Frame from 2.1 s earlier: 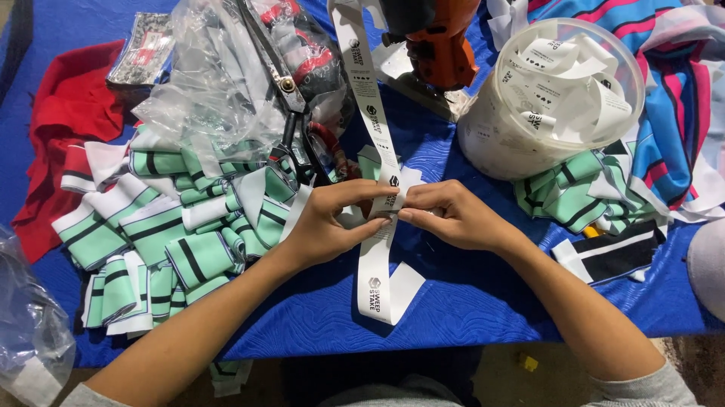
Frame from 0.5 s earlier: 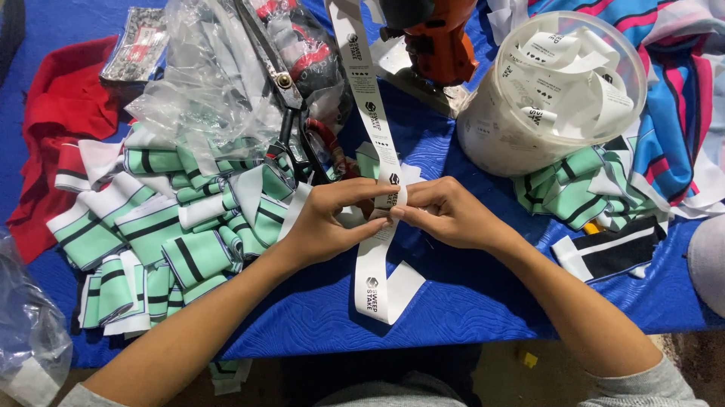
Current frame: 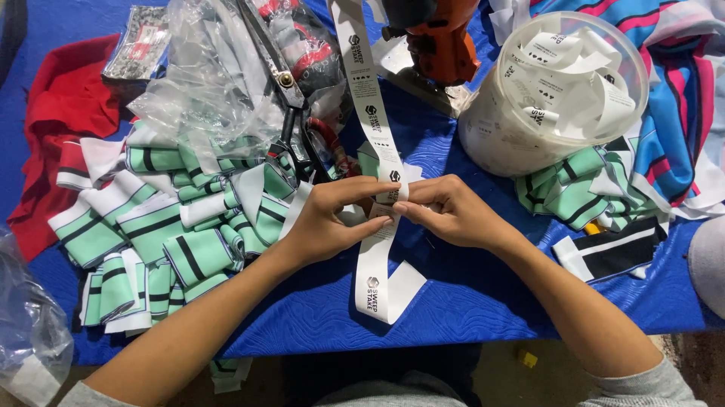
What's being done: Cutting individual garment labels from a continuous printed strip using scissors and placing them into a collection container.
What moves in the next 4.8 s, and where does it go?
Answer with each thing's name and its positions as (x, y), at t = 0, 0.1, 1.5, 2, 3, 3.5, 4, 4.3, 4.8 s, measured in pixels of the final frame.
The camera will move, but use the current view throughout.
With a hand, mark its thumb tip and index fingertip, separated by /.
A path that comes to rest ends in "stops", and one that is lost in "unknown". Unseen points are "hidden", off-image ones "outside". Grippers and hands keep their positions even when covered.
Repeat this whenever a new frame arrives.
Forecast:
long white printed label strip: (379, 140) (377, 136) (365, 105) stops
thread snips wrapped in white cloth: (412, 199) (414, 199) (436, 169) stops
cut white label piece: hidden (375, 266) (394, 192) (409, 185) (401, 210) (393, 178) (384, 178) (413, 208) (410, 207)
left hand: (389, 222)/(398, 182) (389, 218)/(397, 177) (380, 194)/(386, 187) (386, 203)/(391, 194) (383, 197)/(384, 204) (379, 215)/(365, 231) (395, 209)/(383, 188) (373, 187)/(364, 158) (398, 228)/(395, 214)
right hand: (392, 205)/(399, 227) (396, 202)/(401, 223) (400, 190)/(406, 188) (417, 176)/(407, 154) (408, 184)/(404, 177) (412, 179)/(412, 152) (401, 196)/(402, 171) (414, 178)/(407, 171) (413, 181)/(411, 181)

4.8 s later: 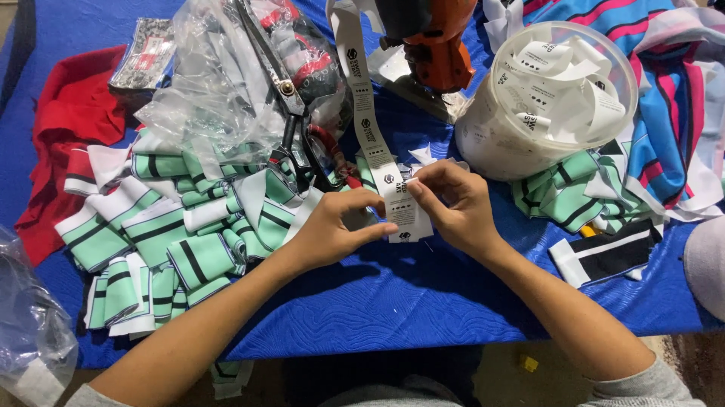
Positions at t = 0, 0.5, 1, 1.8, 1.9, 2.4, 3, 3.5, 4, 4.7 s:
long white printed label strip: (364, 113) (364, 113) (366, 112) (356, 123) (357, 123) (357, 125) (360, 125) (365, 122) (358, 129) (358, 124)
cut white label piece: (408, 209) (424, 179) (559, 98) (597, 100) stops
left hand: (396, 230)/(393, 217) (384, 205)/(388, 194) (382, 209)/(382, 208) (400, 256)/(388, 249) (400, 256)/(388, 249) (397, 247)/(388, 243) (374, 199)/(372, 198) (363, 186)/(358, 172) (368, 188)/(355, 156) (361, 187)/(364, 175)
right hand: (411, 185)/(408, 184) (443, 171)/(447, 159) (545, 107)/(527, 97) (532, 127)/(537, 110) (524, 136)/(532, 105) (542, 136)/(532, 113) (375, 249)/(388, 223) (393, 216)/(380, 200) (386, 272)/(366, 214) (403, 204)/(410, 184)

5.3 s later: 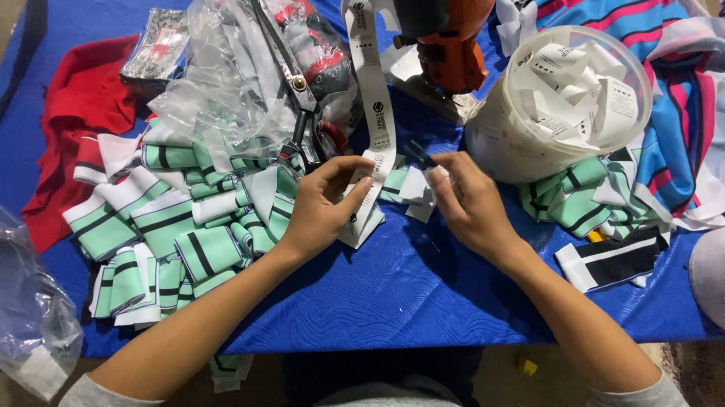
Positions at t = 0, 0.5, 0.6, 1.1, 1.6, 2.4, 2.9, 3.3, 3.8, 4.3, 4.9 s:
long white printed label strip: (379, 122) (381, 123) (381, 124) (380, 125) (382, 126) (389, 128) (389, 129) stops
thread snips wrapped in white cloth: (431, 170) (412, 200) (416, 205) stops
left hand: (371, 182)/(373, 165) (376, 186)/(376, 158) (378, 192)/(378, 158) (385, 202)/(390, 168) (385, 206)/(391, 173) (385, 215)/(393, 178) (387, 216)/(395, 179) (388, 216)/(395, 178) (389, 216)/(395, 177) (388, 217)/(394, 177) (394, 220)/(398, 177)
right hand: (435, 172)/(428, 161) (418, 197)/(395, 201) (412, 201)/(392, 203) (412, 199)/(391, 216) (408, 201)/(382, 210) (403, 200)/(387, 221) (401, 202)/(390, 226) (402, 204)/(389, 225) (400, 206)/(385, 224) (401, 199)/(401, 233) (400, 198)/(399, 231)

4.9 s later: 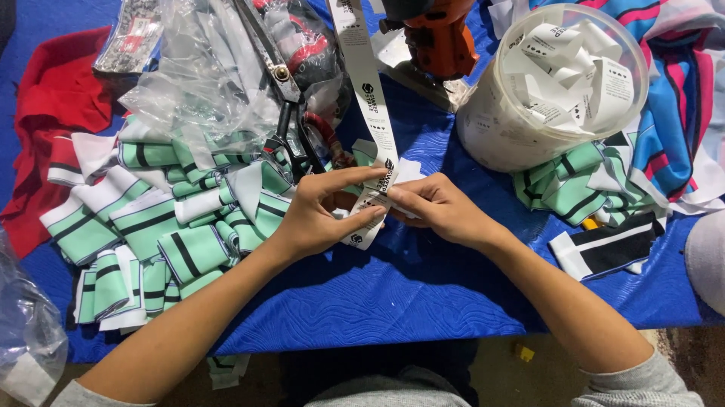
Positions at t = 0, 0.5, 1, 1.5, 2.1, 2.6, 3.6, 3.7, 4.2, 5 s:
long white printed label strip: (378, 122) (380, 123) (379, 122) (378, 122) (378, 121) (360, 88) (369, 112) (372, 121) (361, 120) (365, 121)
thread snips wrapped in white cloth: (402, 201) (401, 202) (400, 203) (399, 204) (404, 202) (423, 143) (423, 160) stops
cut white label piece: hidden hidden hidden hidden (362, 224) (354, 208) (585, 73) stops
left hand: (383, 213)/(386, 168) (382, 211)/(386, 159) (380, 213)/(383, 157) (380, 212)/(385, 158) (381, 213)/(382, 155) (371, 196)/(361, 137) (386, 222)/(382, 176) (395, 247)/(399, 201) (363, 186)/(362, 181) (377, 206)/(378, 199)
right hand: (388, 190)/(389, 224) (389, 190)/(381, 219) (386, 189)/(392, 224) (384, 190)/(406, 227) (384, 188)/(391, 221) (399, 170)/(401, 150) (547, 116)/(527, 106) (521, 122)/(525, 108) (556, 130)/(555, 91) (409, 176)/(418, 132)

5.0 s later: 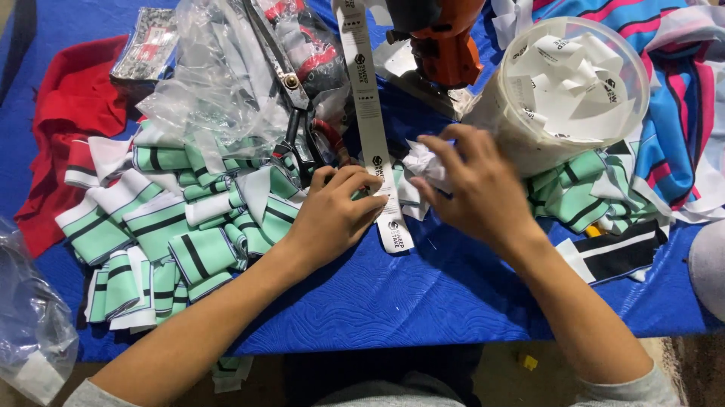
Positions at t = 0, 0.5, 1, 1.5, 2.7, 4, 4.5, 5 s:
long white printed label strip: (370, 127) (373, 125) (383, 140) (374, 148) (359, 158) (357, 163) (377, 162) (369, 162)
thread snips wrapped in white cloth: (424, 162) (439, 150) (435, 176) (421, 216) (449, 180) (434, 193) (439, 173) (423, 176)
left hand: (382, 210)/(383, 203) (385, 210)/(389, 209) (405, 237)/(411, 239) (374, 185)/(358, 140) (360, 176)/(336, 132) (354, 169)/(333, 130) (381, 206)/(364, 160) (369, 188)/(370, 169)
right hand: (413, 181)/(423, 138) (448, 148)/(443, 148) (399, 195)/(405, 202) (391, 240)/(396, 240) (419, 190)/(424, 207) (410, 210)/(384, 204) (410, 186)/(403, 186) (422, 171)/(396, 168)

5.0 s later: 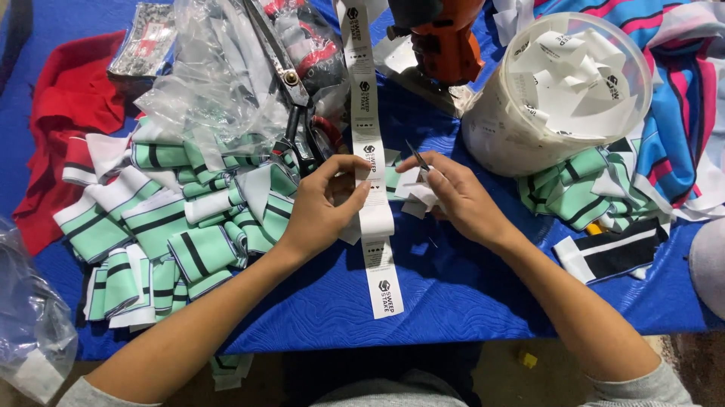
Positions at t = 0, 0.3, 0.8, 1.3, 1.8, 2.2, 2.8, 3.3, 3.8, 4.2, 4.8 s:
thread snips wrapped in white cloth: (425, 175) (419, 190) (419, 193) (413, 190) (411, 191) stops
left hand: (370, 187)/(370, 168) (374, 190)/(371, 165) (368, 181)/(372, 155) (373, 190)/(377, 162) (378, 196)/(384, 165) stops
right hand: (423, 170)/(397, 167) (411, 172)/(396, 184) (413, 188)/(396, 178) (408, 184)/(390, 186) (401, 187)/(384, 192) (398, 188)/(382, 194) (397, 189)/(384, 203) (396, 188)/(386, 204) (397, 189)/(388, 205) (396, 189)/(384, 203) (398, 190)/(389, 206)

